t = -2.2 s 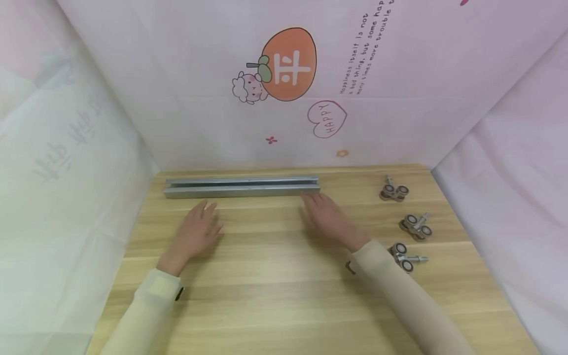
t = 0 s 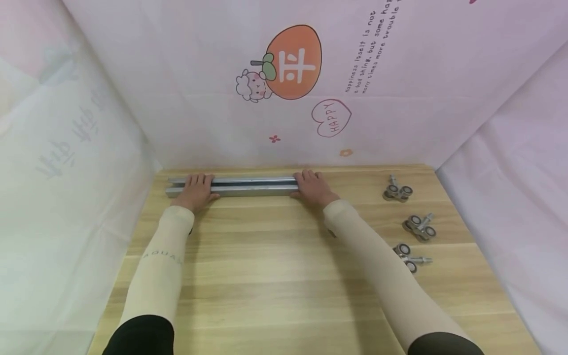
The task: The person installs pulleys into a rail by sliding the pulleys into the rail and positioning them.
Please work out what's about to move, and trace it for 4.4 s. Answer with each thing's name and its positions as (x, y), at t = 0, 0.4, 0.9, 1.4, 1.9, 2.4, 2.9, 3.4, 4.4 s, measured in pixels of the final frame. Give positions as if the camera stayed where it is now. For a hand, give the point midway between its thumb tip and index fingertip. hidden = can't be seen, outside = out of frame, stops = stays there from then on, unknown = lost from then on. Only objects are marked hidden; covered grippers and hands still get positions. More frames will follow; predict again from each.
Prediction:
silver metal channel rail: (245, 186) (245, 187) (248, 191) (253, 203) (255, 218) (257, 233) (260, 241) (262, 244) (262, 245)
left hand: (221, 185) (221, 187) (223, 190) (228, 203) (231, 218) (230, 231) (232, 240) (232, 244) (234, 245)
right hand: (298, 186) (298, 186) (301, 190) (309, 205) (316, 219) (319, 234) (323, 246) (324, 249) (345, 235)

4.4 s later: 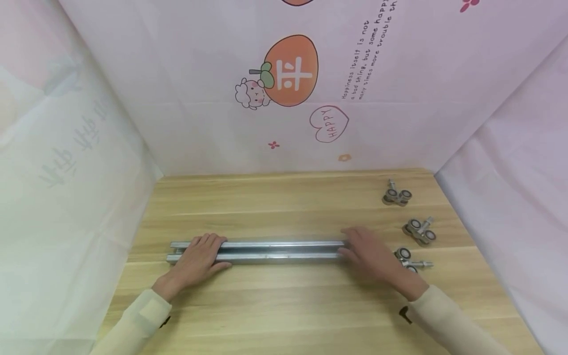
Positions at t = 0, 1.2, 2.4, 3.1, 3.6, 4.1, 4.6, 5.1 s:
four-wheel metal pulley with bolt: (408, 261) (408, 261) (406, 264) (405, 264) (400, 263) (394, 265) stops
right hand: (346, 240) (428, 247) (433, 261) (430, 258) (425, 255) (416, 254) (406, 259) (402, 260)

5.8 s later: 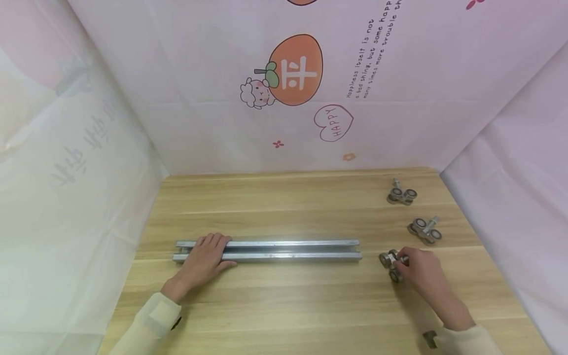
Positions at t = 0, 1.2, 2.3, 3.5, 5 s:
four-wheel metal pulley with bolt: (394, 264) (383, 252) (369, 249) (362, 247) (352, 246)
right hand: (402, 263) (394, 252) (376, 248) (367, 248) (358, 245)

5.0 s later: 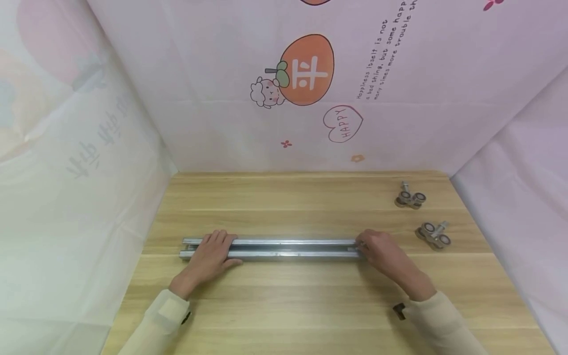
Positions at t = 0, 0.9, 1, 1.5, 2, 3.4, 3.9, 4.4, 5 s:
four-wheel metal pulley with bolt: (359, 248) (344, 249) (342, 249) (334, 249) (324, 249) (288, 250) (285, 249) (280, 249) (277, 249)
right hand: (365, 247) (349, 248) (348, 249) (340, 248) (329, 248) (295, 248) (291, 248) (287, 248) (283, 248)

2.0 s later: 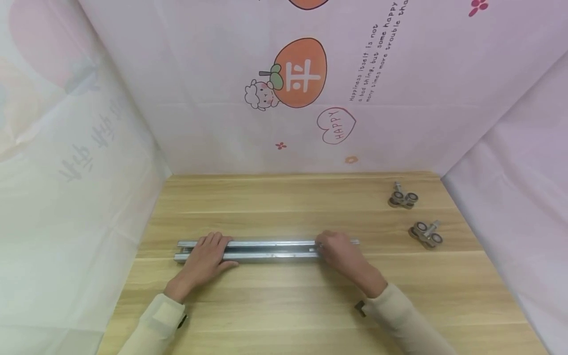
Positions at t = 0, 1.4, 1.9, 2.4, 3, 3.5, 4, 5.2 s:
four-wheel metal pulley with bolt: (319, 249) (284, 251) (280, 250) (275, 250) stops
right hand: (324, 248) (290, 249) (286, 249) (282, 249) (279, 249) (272, 248) (279, 246) (332, 250)

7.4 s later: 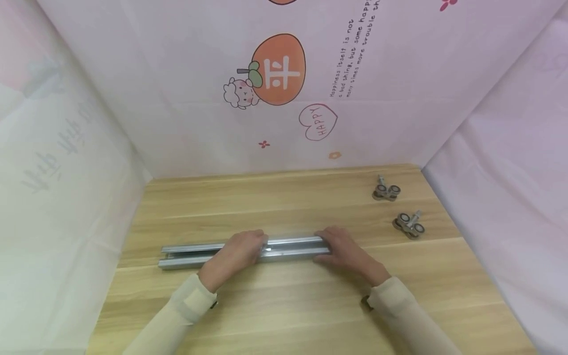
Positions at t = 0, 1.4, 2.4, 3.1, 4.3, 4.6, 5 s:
four-wheel metal pulley with bolt: (264, 248) (249, 250) (227, 252) (217, 252) (195, 254) (192, 254) (188, 253)
left hand: (264, 249) (250, 252) (227, 258) (216, 256) (193, 258) (190, 257) (186, 258)

